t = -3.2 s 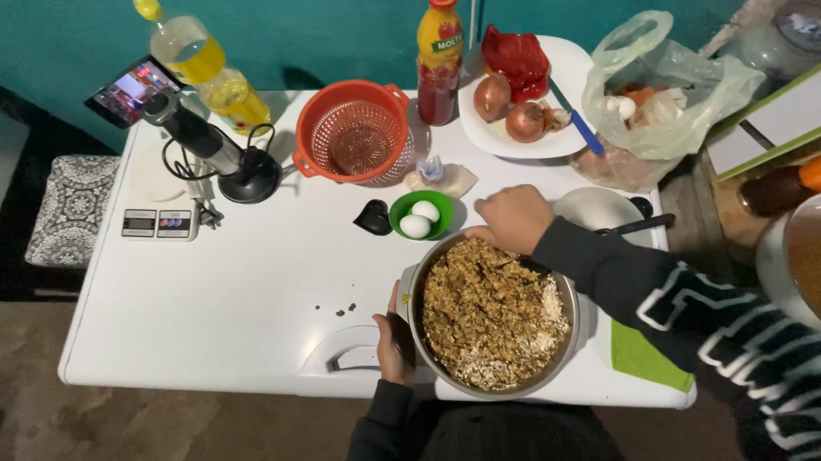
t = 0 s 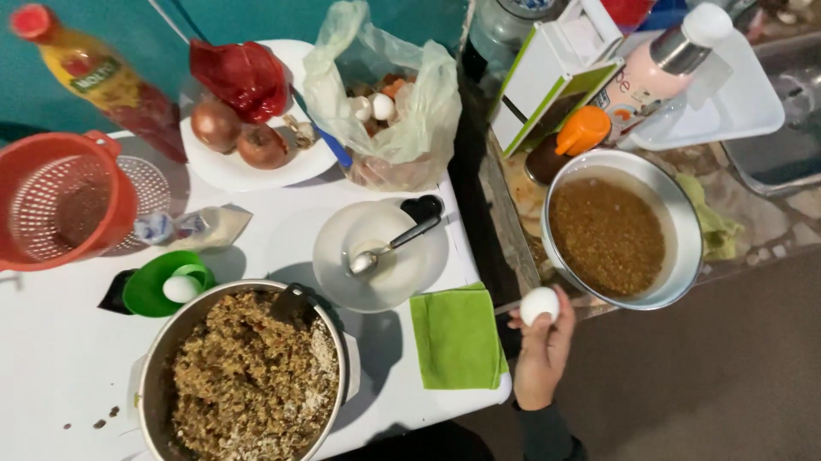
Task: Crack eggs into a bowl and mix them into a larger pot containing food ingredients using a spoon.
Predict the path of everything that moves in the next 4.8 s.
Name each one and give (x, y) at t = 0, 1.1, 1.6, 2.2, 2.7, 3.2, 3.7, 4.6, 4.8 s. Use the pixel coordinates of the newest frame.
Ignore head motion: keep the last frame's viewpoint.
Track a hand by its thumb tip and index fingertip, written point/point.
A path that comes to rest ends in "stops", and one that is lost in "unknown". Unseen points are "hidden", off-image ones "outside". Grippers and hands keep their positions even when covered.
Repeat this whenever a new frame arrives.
white egg: (540, 306) hidden hidden (377, 268) (380, 273) (376, 283) (383, 270) (371, 240) (363, 233)
left hand: (383, 453)/(392, 425) (412, 268)/(399, 248) (410, 267)/(393, 247) (382, 283)/(385, 253) (370, 277)/(387, 253) (362, 287)/(383, 267) (368, 286)/(381, 268) (373, 264)/(350, 228) (368, 247)/(346, 219)
right hand: (547, 312)/(554, 290) (401, 253)/(401, 262) (399, 255)/(401, 262) (418, 262)/(394, 234) (424, 256)/(398, 228) (432, 252)/(408, 222) (426, 245)/(401, 238) (403, 246)/(407, 187) (392, 247)/(390, 190)

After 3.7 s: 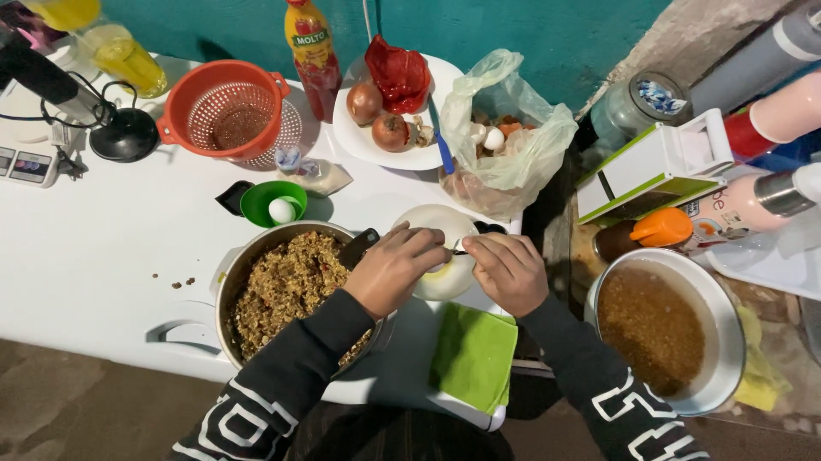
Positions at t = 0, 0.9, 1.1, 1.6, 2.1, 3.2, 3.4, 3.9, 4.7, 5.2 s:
white egg: (452, 254) (452, 228) (448, 221) (444, 218) (490, 136) hidden hidden hidden hidden hidden
translucent white plastic bowl: (435, 251) (435, 251) (435, 251) (435, 251) (435, 251) (459, 258) (471, 277) (298, 330) (253, 309) (243, 307)
metal spoon with black handle: (458, 252) (458, 252) (458, 252) (458, 252) (458, 252) (463, 254) (493, 251) (318, 308) (310, 299) (331, 311)
left hand: (425, 268)/(442, 257) (436, 252)/(430, 216) (438, 236)/(427, 209) (428, 224)/(421, 209) (430, 234)/(423, 211) (442, 302)/(416, 273) (435, 320)/(408, 278) (249, 388)/(234, 317) (194, 349)/(170, 299) (174, 366)/(158, 311)
right hand: (483, 256)/(469, 239) (466, 248)/(489, 201) (457, 244)/(475, 198) (449, 237)/(443, 177) (484, 153)/(497, 112) (490, 263)/(489, 250) (514, 262)/(514, 244) (353, 317)/(344, 297) (301, 320)/(294, 303) (315, 341)/(299, 328)

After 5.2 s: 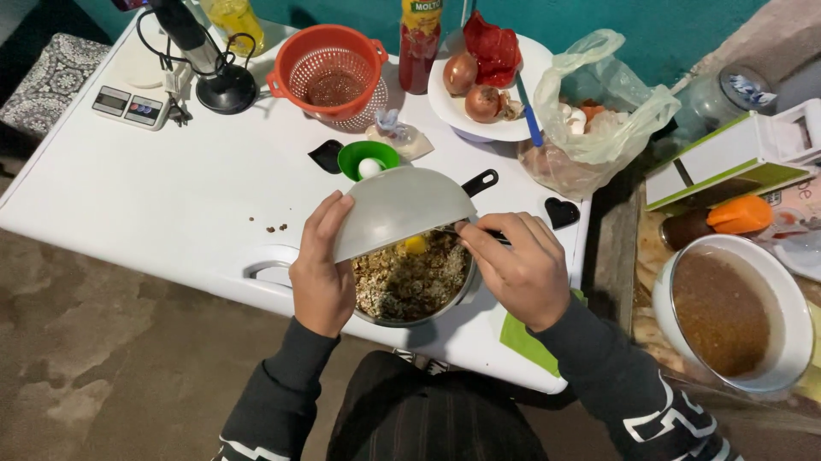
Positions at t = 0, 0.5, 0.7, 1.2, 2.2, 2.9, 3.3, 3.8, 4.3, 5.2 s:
white egg: (369, 168) (369, 168) (369, 168) (369, 168) (369, 168) (369, 168) (369, 168) (369, 168) (369, 168) (380, 146)
translucent white plastic bowl: (400, 214) (405, 202) (408, 199) (418, 195) (359, 207) (385, 257) (540, 286) (529, 241) (522, 223) (522, 223)
metal spoon with black handle: (470, 230) (474, 232) (476, 232) (483, 237) (478, 238) (456, 259) (537, 272) (520, 201) stops
left hand: (331, 260)/(348, 198) (328, 259)/(344, 191) (328, 258)/(340, 188) (335, 244)/(341, 182) (306, 255)/(277, 207) (338, 284)/(320, 262) (485, 306)/(478, 275) (505, 269)/(494, 258) (519, 279)/(510, 285) (382, 170)/(373, 172)
right hand: (470, 245)/(465, 228) (502, 247)/(488, 232) (509, 251)/(491, 233) (500, 244)/(497, 228) (506, 253)/(509, 243) (501, 272)/(498, 248) (584, 262)/(575, 247) (635, 226)/(665, 184) (612, 252)/(634, 210) (582, 282)/(619, 267)

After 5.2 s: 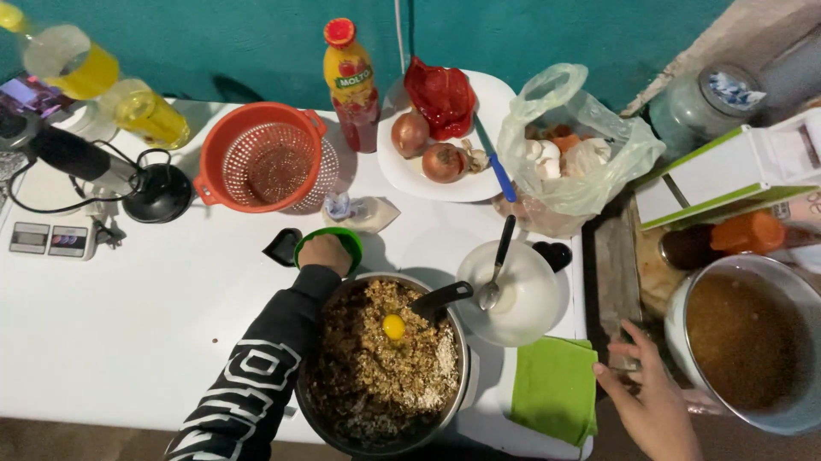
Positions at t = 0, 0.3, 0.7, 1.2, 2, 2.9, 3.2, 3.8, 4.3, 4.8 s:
white egg: (329, 252) (328, 243) (522, 423) (662, 435) (705, 428) (521, 312) (526, 305) (530, 298) (559, 295) (583, 319)
left hand: (341, 248)/(333, 251) (350, 256)/(328, 240) (519, 425)/(529, 408) (562, 449)/(578, 457) outside/(547, 459) (542, 338)/(531, 306) (542, 330)/(530, 299) (535, 327)/(528, 294) (530, 320)/(554, 291) (556, 332)/(602, 318)
right hand: (597, 360)/(632, 327) (595, 367)/(620, 326) outside/(574, 420) (663, 444)/(680, 428) (704, 426)/(725, 420) (536, 314)/(523, 314) (529, 304)/(527, 310) (540, 310)/(532, 293) (566, 318)/(570, 285) (579, 324)/(586, 297)

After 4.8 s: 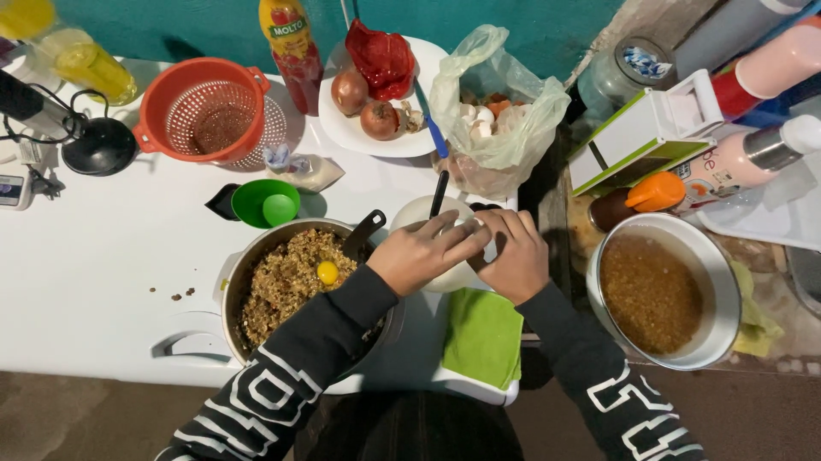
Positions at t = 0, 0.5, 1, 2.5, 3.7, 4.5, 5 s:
white egg: (480, 239) (482, 238) (457, 223) hidden hidden hidden hidden
translucent white plastic bowl: (437, 242) (437, 242) (437, 242) (440, 250) (353, 316) (305, 315) (308, 316)
metal spoon with black handle: (436, 207) (436, 207) (436, 207) (436, 207) (373, 291) (368, 302) (388, 317)
left hand: (451, 247)/(484, 228) (457, 257)/(491, 244) (444, 241)/(424, 205) (351, 304)/(364, 302) (277, 336)/(291, 297) (254, 362)/(242, 297) (267, 383)/(260, 310)
right hand: (474, 242)/(478, 215) (480, 251)/(484, 216) (479, 244)/(482, 211) (476, 239)/(484, 239) (389, 274)/(381, 264) (390, 320)/(382, 301) (393, 339)/(385, 320)

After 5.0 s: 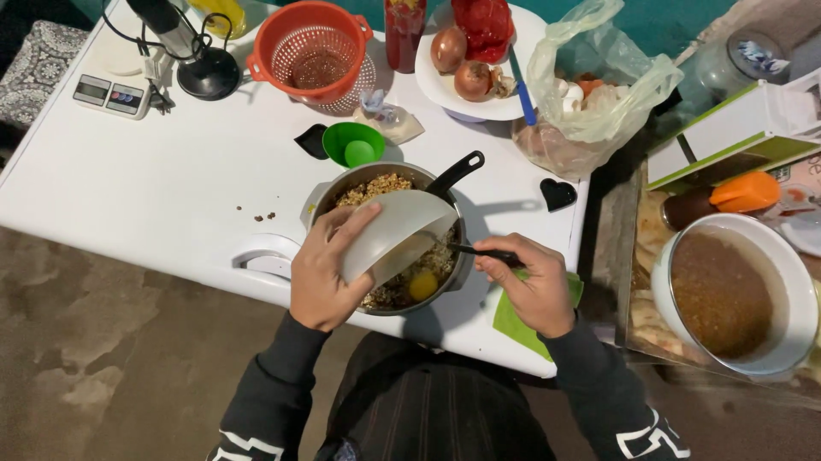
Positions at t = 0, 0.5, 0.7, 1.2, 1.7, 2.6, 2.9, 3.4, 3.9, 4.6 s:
translucent white plastic bowl: (395, 237) (346, 248) (342, 236) (362, 225) (383, 222) (375, 219) (360, 208) (373, 218) (386, 237) (321, 229)
metal spoon with black handle: (472, 250) (433, 266) (428, 261) (466, 221) (473, 221) (467, 216) (448, 228) (442, 245) (460, 245) (462, 234)
left hand: (367, 275)/(375, 205) (328, 296)/(335, 224) (310, 280)/(308, 207) (324, 255)/(315, 184) (348, 265)/(349, 192) (335, 243)/(321, 180) (310, 231)/(290, 173) (331, 254)/(321, 196) (349, 284)/(354, 227) (294, 264)/(254, 217)
right hand: (484, 261)/(478, 244) (449, 280)/(445, 262) (452, 281)/(447, 264) (494, 239)/(492, 223) (505, 227)/(496, 219) (504, 251)/(506, 236) (487, 248)/(485, 237) (488, 239)/(479, 238) (490, 248)/(486, 237) (471, 267)/(477, 248)

